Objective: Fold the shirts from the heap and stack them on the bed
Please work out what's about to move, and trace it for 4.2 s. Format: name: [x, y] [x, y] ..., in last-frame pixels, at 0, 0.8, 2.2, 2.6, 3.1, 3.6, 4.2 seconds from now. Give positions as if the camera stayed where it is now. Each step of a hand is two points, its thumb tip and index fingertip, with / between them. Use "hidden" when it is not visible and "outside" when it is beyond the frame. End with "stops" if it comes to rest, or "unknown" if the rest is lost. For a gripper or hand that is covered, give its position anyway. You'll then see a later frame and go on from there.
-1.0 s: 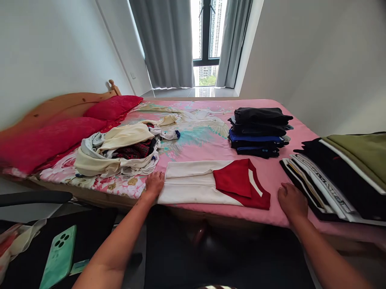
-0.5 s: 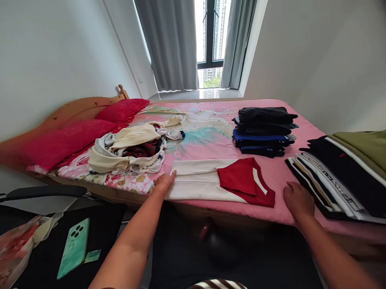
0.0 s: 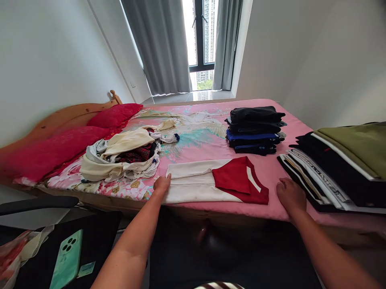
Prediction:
white T-shirt with red sleeves and collar: [214, 181] [212, 180] [235, 174] stops
left hand: [171, 173]/[167, 180] [171, 172]/[171, 179] [252, 164]/[250, 163] [245, 172]/[247, 167] [245, 179]/[244, 169] [231, 175]/[225, 163] [223, 193]/[216, 176]

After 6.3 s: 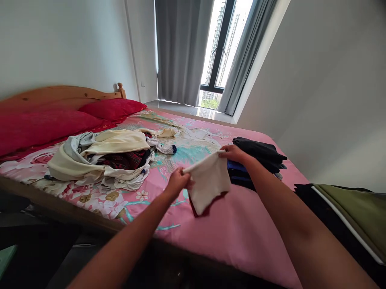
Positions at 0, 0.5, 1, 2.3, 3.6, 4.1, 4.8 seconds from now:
white T-shirt with red sleeves and collar: [208, 181] [199, 177] [200, 176] [199, 177] [200, 175] [200, 178] [200, 180]
left hand: [193, 177]/[190, 174] [180, 185]/[184, 182] [183, 183]/[188, 178] [194, 186]/[191, 177] [192, 178]/[195, 177] [192, 174]/[191, 170] [193, 166]/[190, 159]
right hand: [220, 157]/[219, 155] [221, 190]/[217, 187] [215, 195]/[213, 186] [204, 185]/[210, 179] [209, 178]/[206, 177] [210, 175]/[212, 173] [210, 168]/[211, 163]

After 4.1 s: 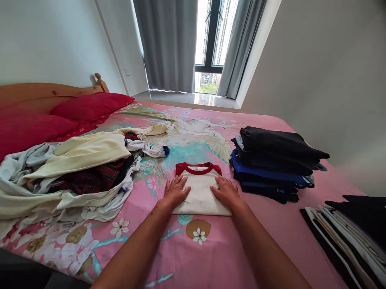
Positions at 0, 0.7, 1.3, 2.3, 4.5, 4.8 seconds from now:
left hand: [189, 185]/[187, 177] [189, 171]/[186, 161] [184, 169]/[180, 162] [189, 173]/[185, 164] [181, 162]/[181, 162] [181, 161]/[181, 160]
right hand: [213, 183]/[215, 178] [211, 173]/[212, 165] [213, 172]/[215, 164] [212, 176]/[214, 166] [218, 164]/[218, 164] [216, 163]/[216, 161]

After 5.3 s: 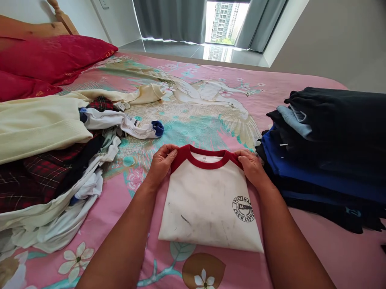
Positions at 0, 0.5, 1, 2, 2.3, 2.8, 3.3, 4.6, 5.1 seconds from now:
left hand: [179, 151]/[178, 149] [178, 151]/[177, 146] [177, 154]/[177, 146] [177, 154]/[174, 145] [170, 153]/[172, 146] [187, 163]/[183, 149] [193, 166]/[188, 149] unknown
right hand: [239, 158]/[234, 160] [238, 153]/[235, 154] [240, 155]/[234, 155] [239, 154]/[240, 153] [239, 154]/[240, 152] [225, 164]/[229, 152] [224, 163]/[227, 151] [207, 189]/[210, 167] [230, 186]/[238, 168]

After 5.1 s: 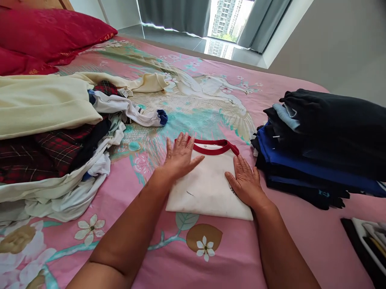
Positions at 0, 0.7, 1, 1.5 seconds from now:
left hand: [204, 159]/[195, 140] [210, 170]/[206, 148] [208, 187]/[200, 166] [177, 196]/[172, 181]
right hand: [228, 172]/[234, 158] [229, 172]/[236, 157] [212, 185]/[212, 167] [223, 179]/[227, 164]

